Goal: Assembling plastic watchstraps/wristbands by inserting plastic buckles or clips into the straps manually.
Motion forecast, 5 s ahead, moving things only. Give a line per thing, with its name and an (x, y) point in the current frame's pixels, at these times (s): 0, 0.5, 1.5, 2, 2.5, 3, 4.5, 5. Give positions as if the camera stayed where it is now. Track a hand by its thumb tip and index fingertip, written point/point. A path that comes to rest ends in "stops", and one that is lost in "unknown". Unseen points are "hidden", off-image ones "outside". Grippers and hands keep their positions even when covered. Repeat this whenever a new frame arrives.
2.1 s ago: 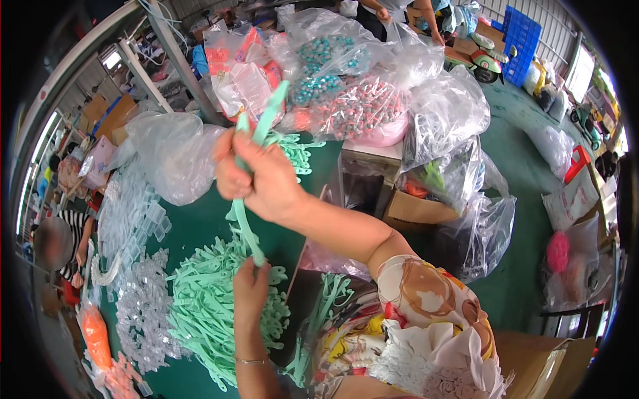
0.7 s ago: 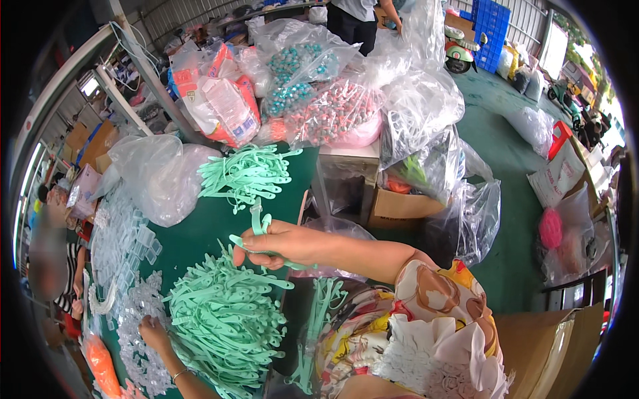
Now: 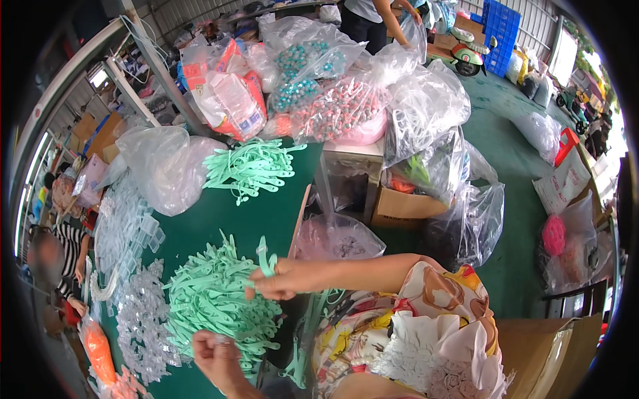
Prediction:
mint green plastic strap: (264, 259) (268, 289) (267, 298) (275, 305) (282, 298) (284, 293) (289, 305) (289, 298)
mint green plastic strap: (260, 280) (268, 311) (274, 322) (276, 327) (281, 317) (283, 319) (292, 330) (292, 330)
clear plastic buckle: (218, 341) hidden hidden hidden (272, 326) (278, 328) (287, 345) (287, 341)
left hand: (221, 339)/(212, 336) (262, 321)/(263, 320) (245, 331)/(261, 329) (251, 340)/(261, 344) (260, 329)/(269, 324) (274, 329)/(278, 326) (289, 335)/(281, 332) (286, 343)/(293, 340)
right hand: (256, 287)/(253, 299) (263, 318)/(254, 313) (277, 332)/(267, 323) (279, 335)/(271, 327) (281, 326)/(273, 318) (281, 311)/(284, 317) (291, 327)/(299, 326) (288, 317)/(301, 320)

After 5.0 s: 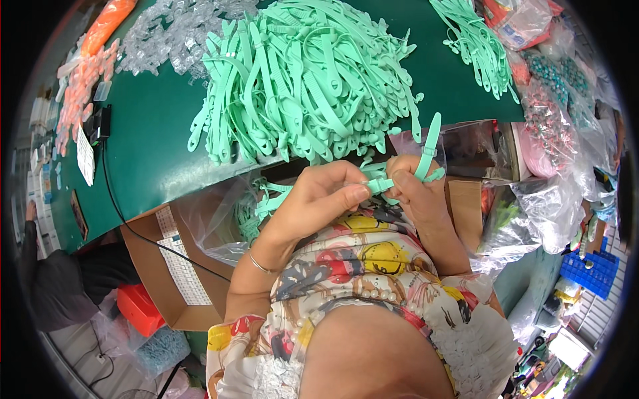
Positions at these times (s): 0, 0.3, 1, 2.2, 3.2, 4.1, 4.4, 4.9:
mint green plastic strap: (425, 162) (428, 156) (418, 168) (375, 176) (378, 170) (374, 170) hidden hidden
mint green plastic strap: (382, 185) (386, 181) (380, 202) (400, 180) hidden hidden hidden hidden
clear plastic buckle: (363, 187) hidden hidden (332, 162) (365, 167) hidden hidden hidden
left hand: (365, 188)/(367, 192) (362, 184)/(364, 189) (366, 199)/(364, 211) (339, 164)/(342, 146) (356, 165)/(362, 179) (354, 168)/(356, 169) (356, 158)/(357, 160) (380, 147)/(374, 162)
right hand: (397, 171)/(398, 187) (399, 171)/(399, 185) (387, 198)/(395, 210) (376, 173)/(372, 157) (388, 164)/(378, 177) (371, 168)/(375, 161) (368, 167)/(371, 173) (391, 186)/(396, 175)

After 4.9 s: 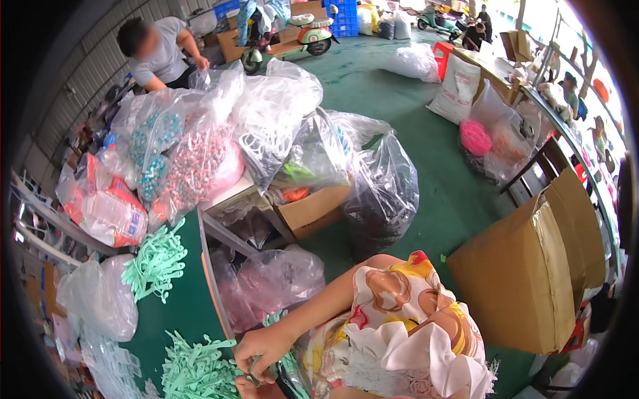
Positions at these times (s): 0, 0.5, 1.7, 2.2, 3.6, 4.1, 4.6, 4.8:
mint green plastic strap: hidden hidden (262, 379) (269, 359) (280, 351) stops
clear plastic buckle: hidden hidden hidden (266, 379) (294, 379) stops
mint green plastic strap: hidden hidden hidden hidden hidden (146, 297) (154, 329) (158, 344)
left hand: (240, 383)/(252, 381) (256, 372)/(260, 370) (258, 388)/(267, 383) (255, 388)/(267, 381) outside (222, 397)/(216, 394) (178, 386)/(175, 382) (171, 387)/(169, 384)
right hand: (261, 377)/(255, 372) (270, 378)/(257, 368) (273, 388)/(260, 382) (269, 377)/(255, 375) (160, 299)/(156, 294) (150, 294)/(146, 292) (149, 328)/(150, 331) (152, 343)/(149, 347)

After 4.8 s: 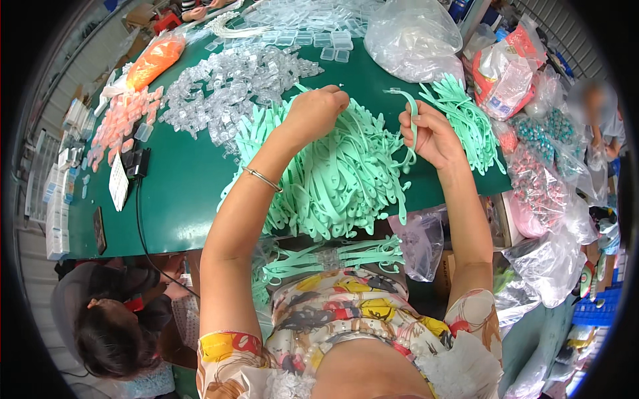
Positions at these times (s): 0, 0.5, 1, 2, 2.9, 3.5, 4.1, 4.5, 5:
mint green plastic strap: (413, 125) (372, 115) (436, 101) hidden (456, 211) (410, 231) (405, 250) (418, 249) (398, 252)
mint green plastic strap: hidden (376, 142) (424, 137) hidden (445, 207) (392, 238) (392, 240) (387, 245) (380, 254)
clear plastic buckle: hidden hidden hidden hidden (389, 172) (382, 229) (380, 236) (374, 243) hidden
left hand: (334, 109)/(338, 107) (373, 177)/(383, 172) (244, 110)/(240, 102) (235, 111)/(234, 107) (382, 164)/(385, 162) (371, 219)/(381, 232) (382, 241)/(380, 238) (378, 243)/(381, 240) (372, 248)/(367, 253)
right hand: (415, 116)/(407, 108) (367, 113)/(356, 117) (433, 99)/(407, 92) unknown

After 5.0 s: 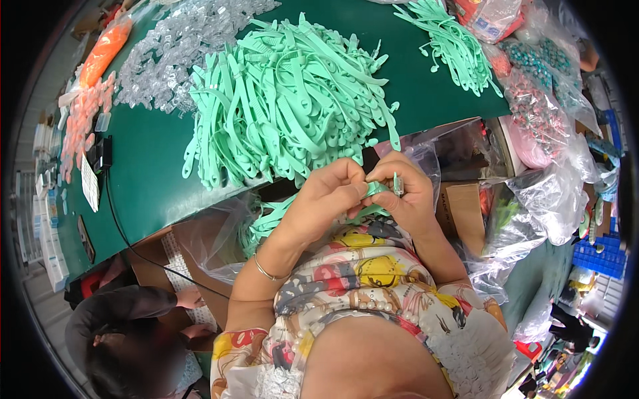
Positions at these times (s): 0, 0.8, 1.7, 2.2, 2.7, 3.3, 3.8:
mint green plastic strap: (397, 185) (398, 189) (369, 204) (378, 184) (350, 200) (358, 175) (353, 183)
mint green plastic strap: (375, 189) (360, 188) (355, 183) (356, 173) hidden hidden hidden
clear plastic buckle: hidden hidden hidden hidden (326, 176) (338, 174) (339, 181)
left hand: (364, 182)/(359, 190) (366, 196)/(357, 184) (337, 178)/(343, 190) (330, 180)/(344, 183) (339, 193)/(333, 178) (320, 167)/(335, 187) (322, 174)/(337, 192)
right hand: (370, 199)/(373, 178) (373, 189)/(373, 194) (354, 204)/(354, 186) (355, 187)/(354, 170) (357, 198)/(345, 179) (360, 174)/(356, 168) (358, 170)/(352, 175)

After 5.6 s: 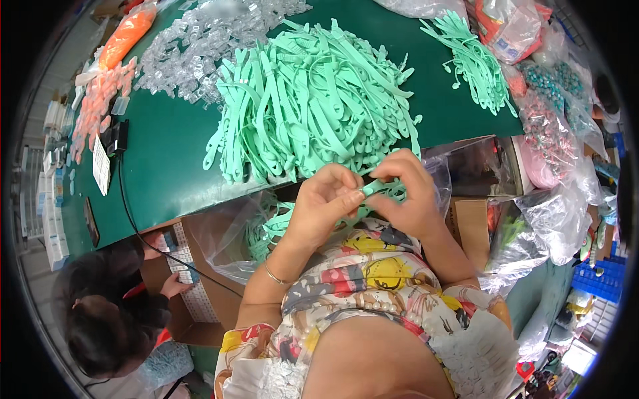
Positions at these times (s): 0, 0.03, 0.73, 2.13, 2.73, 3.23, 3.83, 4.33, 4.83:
mint green plastic strap: (374, 187) (369, 188) (367, 215) (386, 210) (376, 199) stops
mint green plastic strap: hidden hidden hidden (328, 224) (302, 217) (302, 215) (296, 219) stops
clear plastic buckle: (357, 192) (354, 191) hidden (357, 216) (335, 206) stops
mint green plastic strap: hidden hidden hidden hidden hidden hidden (505, 19) (487, 8) outside
left hand: (361, 194)/(353, 189) (362, 195)/(354, 188) (357, 210)/(356, 225) (312, 242)/(317, 226) (291, 238)/(286, 218) (295, 233)/(289, 212) (238, 147)/(239, 130) (251, 71)/(250, 62) (327, 54)/(337, 45)
right hand: (367, 196)/(374, 183) (370, 193)/(377, 182) (376, 209)/(380, 222) (397, 214)/(395, 201) (411, 204)/(408, 197) (450, 47)/(447, 39) (506, 18)/(502, 20) outside/(480, 4) outside

